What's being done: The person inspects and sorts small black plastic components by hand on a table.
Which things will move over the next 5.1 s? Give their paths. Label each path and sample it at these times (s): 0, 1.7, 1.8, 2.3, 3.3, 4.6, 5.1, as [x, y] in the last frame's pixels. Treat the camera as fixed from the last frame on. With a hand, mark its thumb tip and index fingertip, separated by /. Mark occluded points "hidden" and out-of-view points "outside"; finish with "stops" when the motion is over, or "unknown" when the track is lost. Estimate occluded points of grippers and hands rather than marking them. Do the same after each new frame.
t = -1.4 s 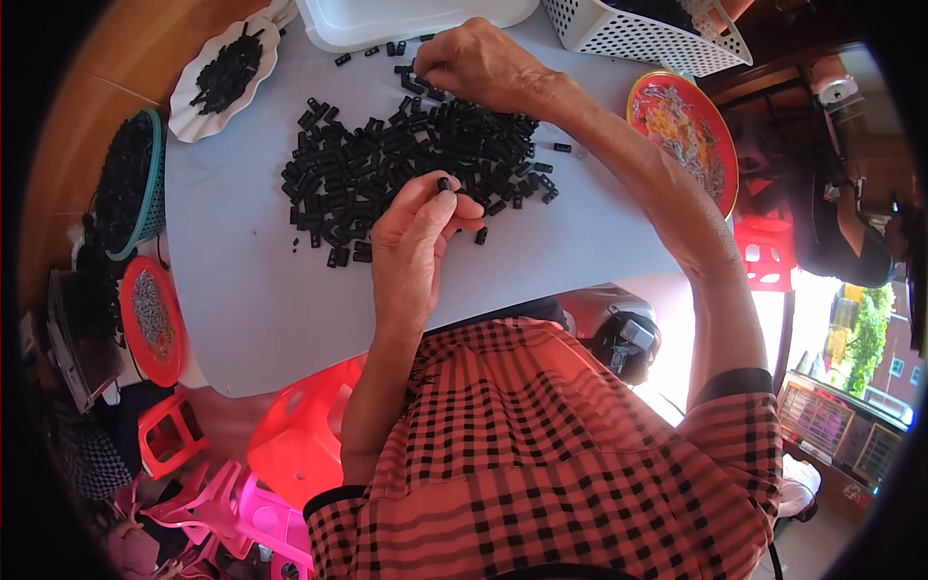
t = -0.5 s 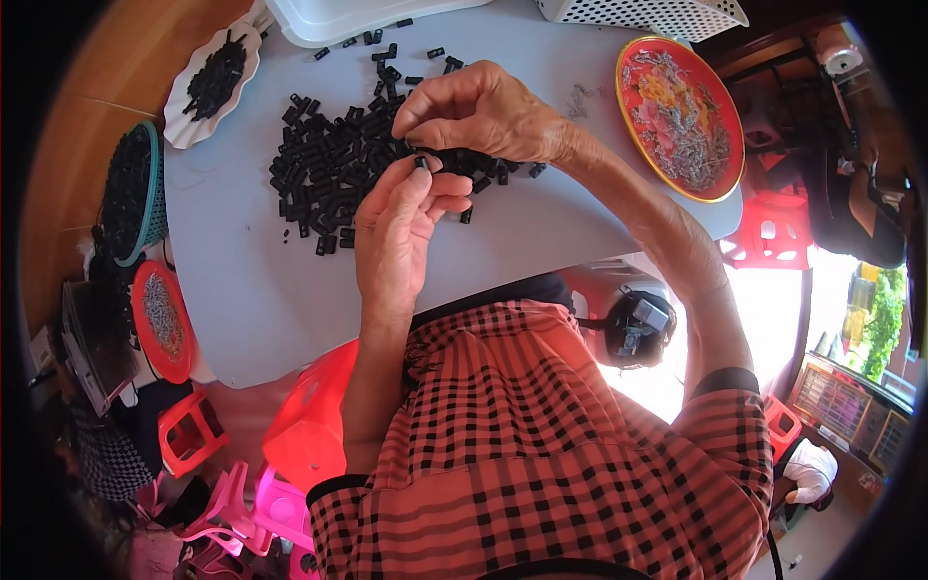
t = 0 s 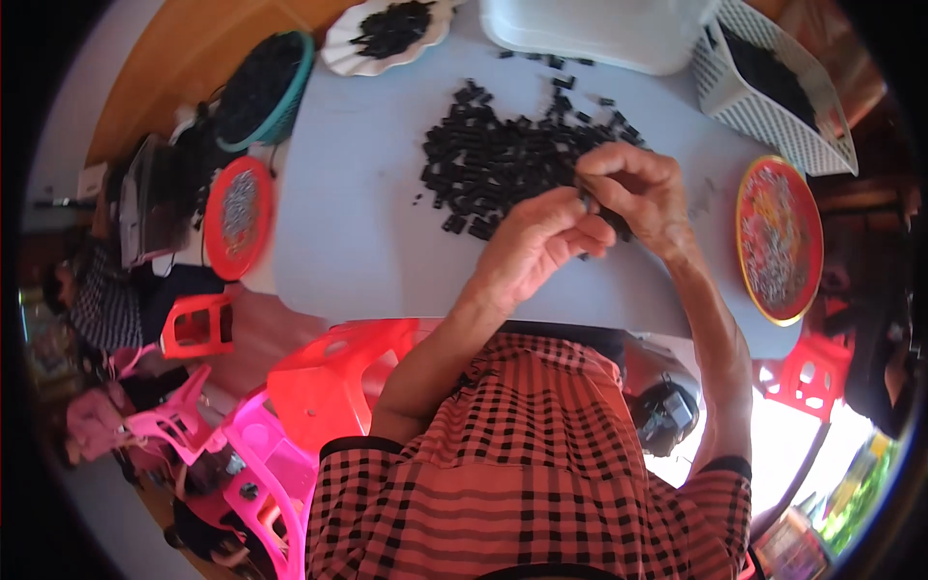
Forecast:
left hand: [572, 200]/[591, 210] [587, 200]/[607, 209] [587, 200]/[607, 208] [589, 199]/[610, 201] [587, 197]/[609, 196] [583, 206]/[597, 205] [584, 206]/[593, 198]

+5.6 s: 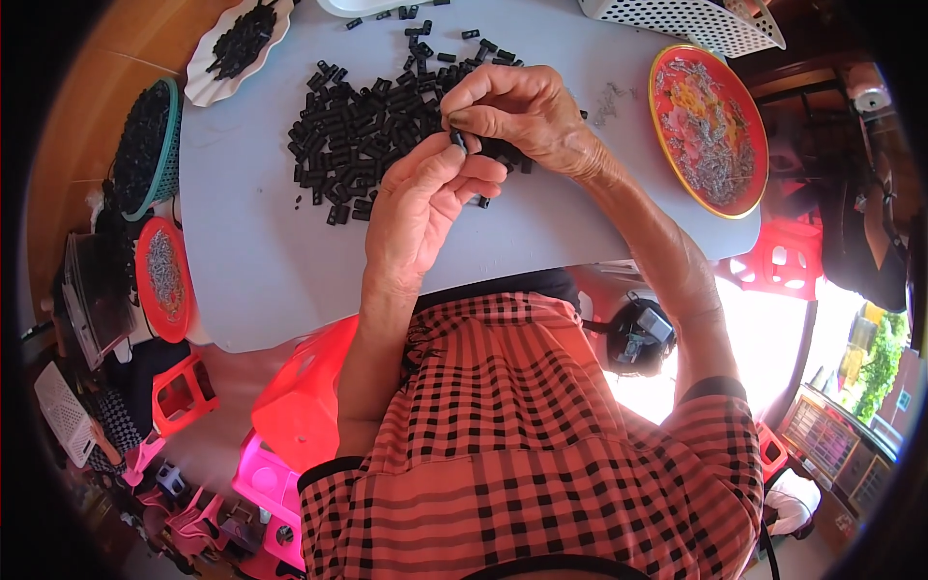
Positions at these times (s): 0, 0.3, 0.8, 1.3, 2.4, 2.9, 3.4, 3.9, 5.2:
small black plastic component: [457, 139] [459, 144] [453, 138] [455, 140] hidden [433, 110] [447, 114] [461, 121] hidden
left hand: [449, 147]/[473, 145] [449, 151]/[475, 149] [445, 150]/[468, 154] [445, 146]/[470, 144] [495, 118]/[516, 133] [443, 123]/[435, 98] [446, 128]/[450, 110] [456, 134]/[463, 117] [435, 116]/[473, 113]
right hand: [458, 118]/[448, 116] [459, 130]/[452, 125] [465, 180]/[436, 120] [462, 164]/[442, 119] [509, 125]/[491, 94] [462, 140]/[451, 82] [474, 130]/[458, 91] [481, 109]/[466, 105] outside

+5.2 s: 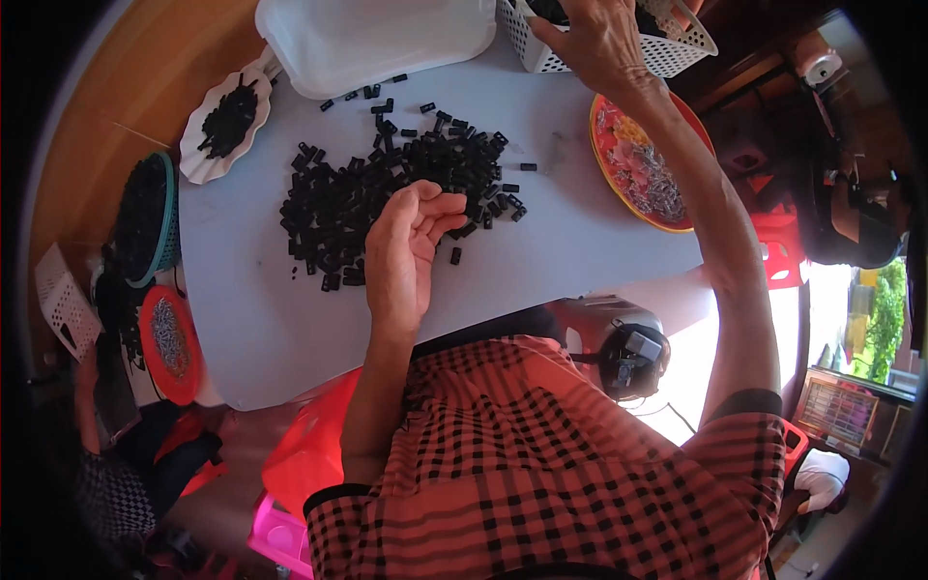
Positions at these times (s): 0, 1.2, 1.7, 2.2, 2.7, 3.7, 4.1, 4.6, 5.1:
small black plastic component: hidden hidden [404, 94] [393, 136] [390, 193] hidden hidden hidden [426, 177]
left hand: [401, 194]/[433, 187] [424, 214]/[453, 209] [423, 211]/[448, 206] [391, 203]/[390, 187] [387, 200]/[386, 185] [439, 215]/[410, 161] [428, 210]/[416, 187] [429, 207]/[418, 184] [419, 193]/[425, 182]
right hand: [535, 19]/outside [401, 82]/[391, 83] [416, 90]/[404, 85] [409, 140]/[395, 128] [410, 202]/[396, 185] [426, 204]/[426, 186] [434, 185]/[429, 179] [437, 173]/[431, 168] [443, 162]/[436, 162]

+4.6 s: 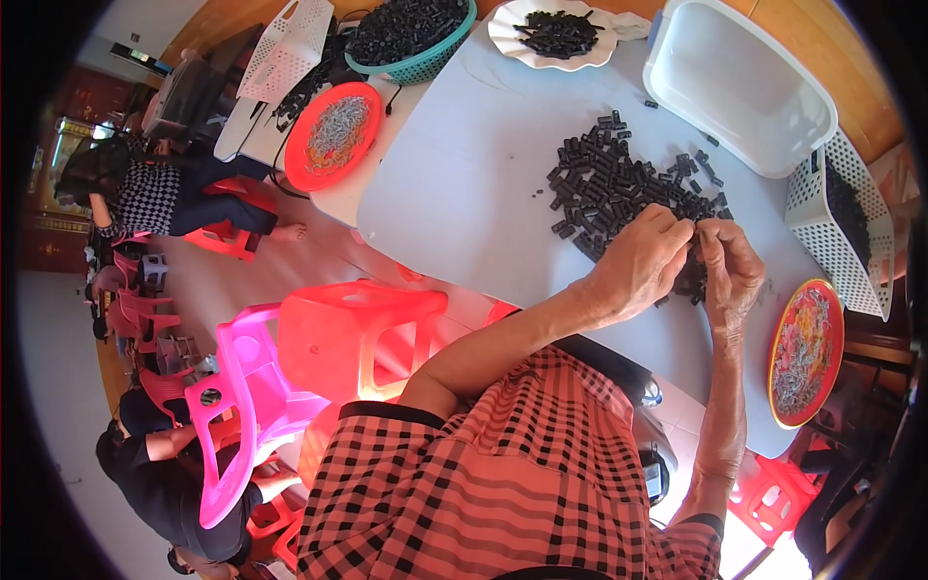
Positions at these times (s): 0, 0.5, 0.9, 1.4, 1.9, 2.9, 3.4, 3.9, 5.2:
small black plastic component: hidden [694, 230] [696, 236] [677, 227] stops
left hand: [679, 251]/[689, 230] [686, 237]/[690, 233] [685, 247]/[690, 240] [674, 235]/[683, 237] [667, 234]/[680, 239] [668, 240]/[681, 247] [665, 238]/[680, 242] stops
right hand: [704, 235]/[702, 228] [712, 233]/[704, 227] [714, 236]/[705, 226] [738, 180]/[737, 173] [721, 156]/[718, 143] [690, 140]/[690, 135] [712, 152]/[703, 142] [702, 160]/[703, 156] [751, 264]/[750, 256]

